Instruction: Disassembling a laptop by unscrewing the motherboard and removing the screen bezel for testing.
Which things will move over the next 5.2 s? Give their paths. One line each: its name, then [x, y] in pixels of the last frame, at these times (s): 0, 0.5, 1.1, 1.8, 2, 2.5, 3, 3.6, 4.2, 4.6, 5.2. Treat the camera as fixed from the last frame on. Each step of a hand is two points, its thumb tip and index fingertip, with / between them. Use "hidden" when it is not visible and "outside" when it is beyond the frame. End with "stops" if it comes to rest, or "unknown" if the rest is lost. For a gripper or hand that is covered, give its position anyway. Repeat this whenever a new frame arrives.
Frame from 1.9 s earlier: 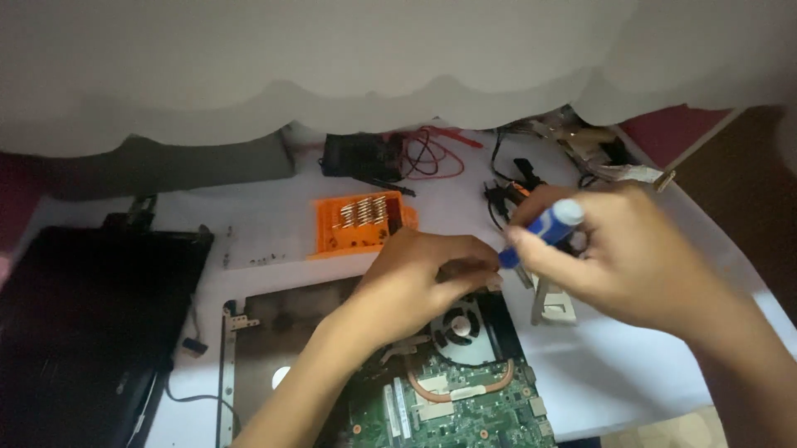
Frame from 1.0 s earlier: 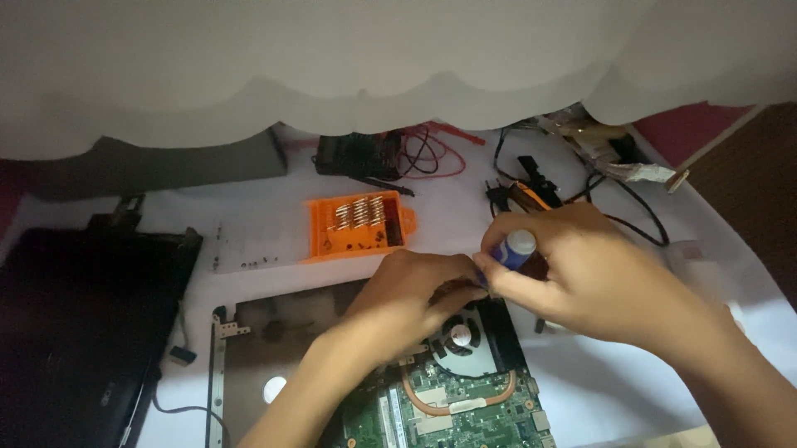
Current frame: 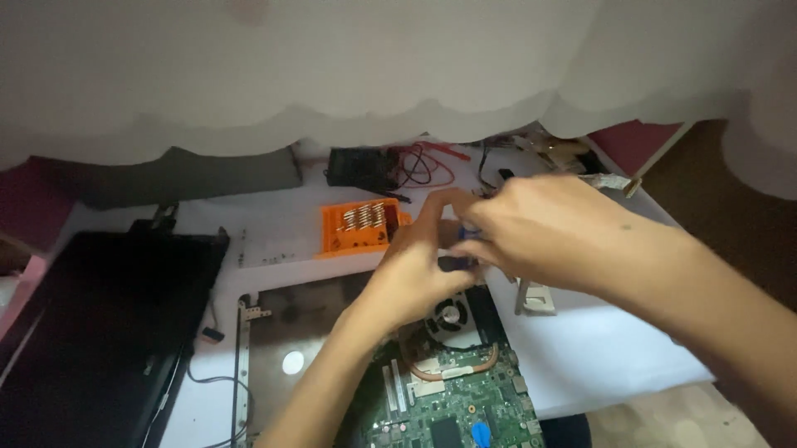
blue-handled screwdriver: [468, 233] [471, 250] [468, 247] [477, 252] [482, 258] [495, 275] [504, 368] [465, 386] [478, 406] [495, 382] [497, 405]
left hand: [475, 271]/[469, 207] [474, 278]/[469, 216] [470, 279]/[465, 219] [482, 272]/[481, 231] [469, 281]/[473, 230] [405, 317]/[384, 243] [296, 417]/[296, 367] [296, 420]/[299, 368] stops
right hand: [464, 253]/[496, 240] [469, 267]/[480, 247] [463, 258]/[488, 242] [480, 267]/[503, 248] [467, 268]/[488, 251] [498, 294]/[500, 275] [467, 402]/[460, 326] [452, 392]/[444, 348] [455, 390]/[483, 383] [456, 397]/[466, 348] [511, 386]/[460, 368]

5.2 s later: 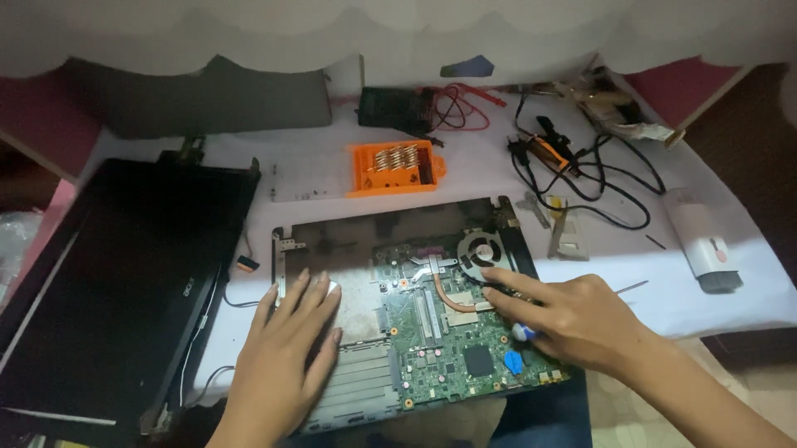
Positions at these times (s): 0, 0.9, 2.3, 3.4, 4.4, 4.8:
blue-handled screwdriver: [527, 332] [522, 252] [537, 241] [527, 248] [527, 240] [515, 243]
open laptop base with green motherboard: [408, 302] [408, 302] [401, 290] [399, 292] [402, 282] [407, 281]
left hand: [339, 335]/[340, 289] [339, 333]/[340, 292] [326, 338]/[322, 317] [318, 350]/[318, 324] [316, 332]/[325, 310] [317, 338]/[330, 293]
right hand: [539, 318]/[494, 296] [491, 297]/[483, 227] [504, 295]/[513, 225] [501, 291]/[494, 220] [500, 290]/[493, 223] [490, 284]/[477, 227]

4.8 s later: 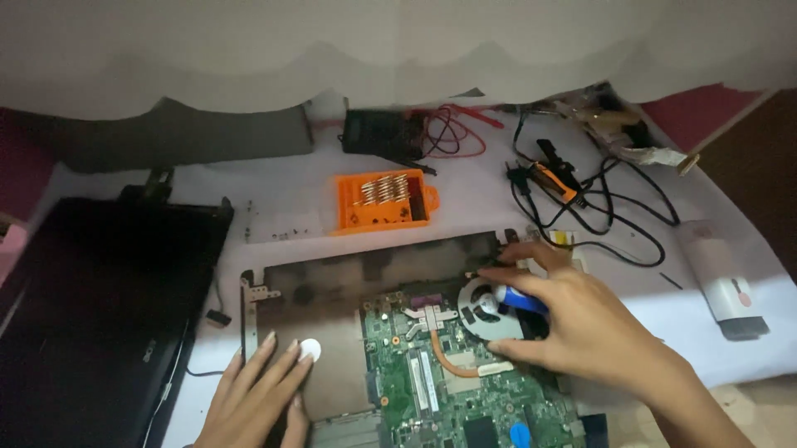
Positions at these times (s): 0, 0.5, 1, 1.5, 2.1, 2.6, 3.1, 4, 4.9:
blue-handled screwdriver: [519, 300] [509, 300] [537, 298] [571, 333] [546, 314] [529, 320] [534, 314] [616, 265] [472, 216]
left hand: [298, 405]/[312, 352] [301, 400]/[313, 360] [457, 349]/[413, 267] [454, 354]/[432, 304] [444, 342]/[416, 296] [460, 391]/[421, 301] outside/[437, 388] outside/[432, 391] [328, 206]/[339, 195]
right hand: [492, 349]/[475, 279] [487, 340]/[476, 273] [498, 349]/[492, 277] [513, 360]/[544, 310] [501, 347]/[530, 303] [492, 345]/[502, 279] [493, 347]/[513, 305] [552, 248]/[530, 257] [446, 195]/[440, 208]

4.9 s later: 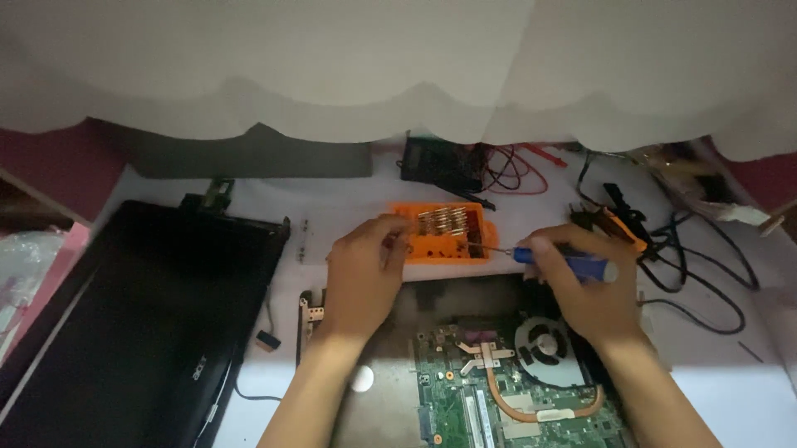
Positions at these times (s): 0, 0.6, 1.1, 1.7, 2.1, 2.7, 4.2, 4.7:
blue-handled screwdriver: [554, 260] [510, 265] [493, 263] [398, 220] [389, 225] [438, 196] [450, 196] [465, 195]
tiny screw: hidden hidden hidden hidden [312, 261] [332, 230] [336, 230] [351, 236]
left hand: [399, 233]/[411, 223] [343, 219]/[350, 201] [274, 218]/[275, 194] [256, 224]/[259, 205] [267, 223]/[271, 204] [331, 245]/[330, 213] [331, 235]/[335, 223] [351, 241]/[354, 231]
right hand: [529, 236]/[518, 247] [486, 271]/[488, 254] [475, 275]/[471, 254] [369, 219]/[384, 241] [360, 230]/[369, 241] [427, 181]/[423, 203] [437, 185]/[434, 199] [441, 186]/[440, 214]

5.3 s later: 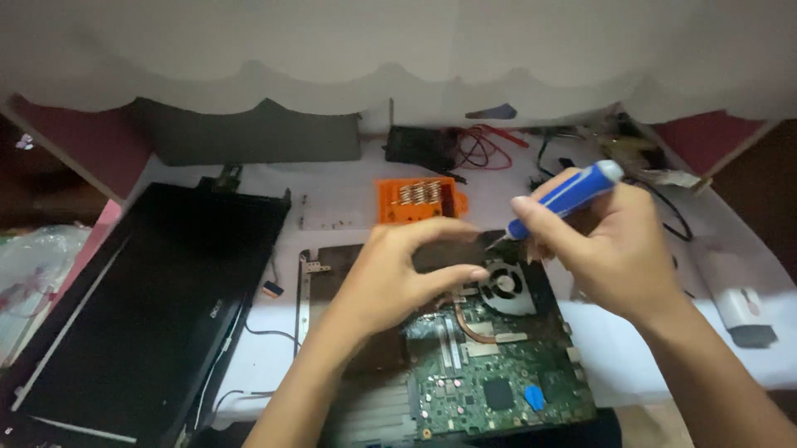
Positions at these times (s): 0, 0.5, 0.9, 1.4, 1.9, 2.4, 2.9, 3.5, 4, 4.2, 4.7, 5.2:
blue-handled screwdriver: [558, 203] [522, 229] [518, 229] [513, 232] [505, 248] [508, 264] [498, 255] [505, 255] [503, 253] [504, 255] [506, 258] [510, 250]
left hand: [486, 278]/[481, 235] [497, 285]/[504, 274] [492, 285]/[500, 277] [510, 286]/[502, 249] [518, 281]/[504, 230] [532, 285]/[502, 217] [509, 284]/[503, 223] [508, 285]/[496, 217] [519, 276]/[498, 233] [512, 276]/[496, 226] [526, 279]/[495, 244] [496, 274]/[499, 236]
right hand: [521, 204]/[521, 223] [490, 244]/[532, 263] [488, 245]/[534, 259] [480, 252]/[531, 264] [517, 255]/[509, 223] [493, 249]/[520, 230] [499, 260]/[514, 246] [496, 265]/[534, 246] [496, 275]/[502, 242] [490, 265]/[515, 244] [508, 289]/[501, 259] [503, 263]/[533, 259]

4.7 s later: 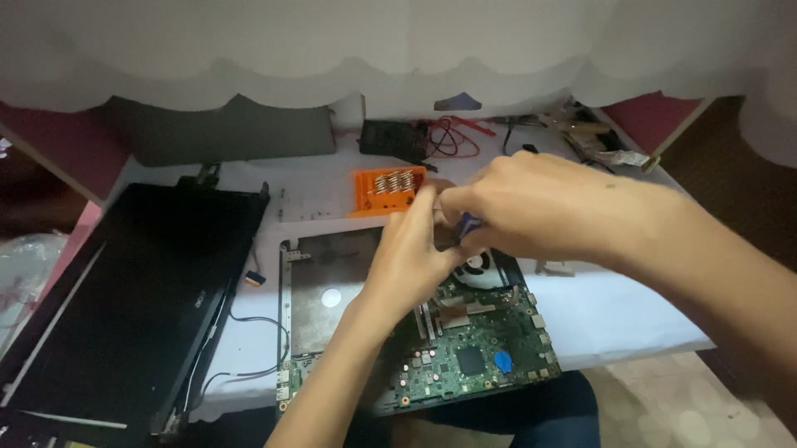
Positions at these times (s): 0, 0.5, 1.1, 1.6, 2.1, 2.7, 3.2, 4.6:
blue-handled screwdriver: [466, 225] [469, 219] [529, 219] [585, 219] [613, 286] [617, 294] [609, 292] [606, 292]
black Acer laptop screen: [137, 300] [137, 300] [137, 300] [137, 300] [137, 300] [137, 300] [137, 300] [119, 318]
left hand: [485, 243]/[456, 214] [459, 241]/[459, 207] [460, 248]/[465, 201] [413, 292]/[406, 252] [372, 361]/[359, 303] [312, 346]/[311, 309] [199, 351]/[180, 311] [152, 359]/[100, 334]
right hand: [468, 252]/[462, 227] [463, 230]/[490, 226] [454, 223]/[489, 227] [575, 235]/[569, 228] [621, 301]/[627, 300] [606, 296]/[611, 282] [597, 299]/[602, 283] [595, 300]/[603, 286]

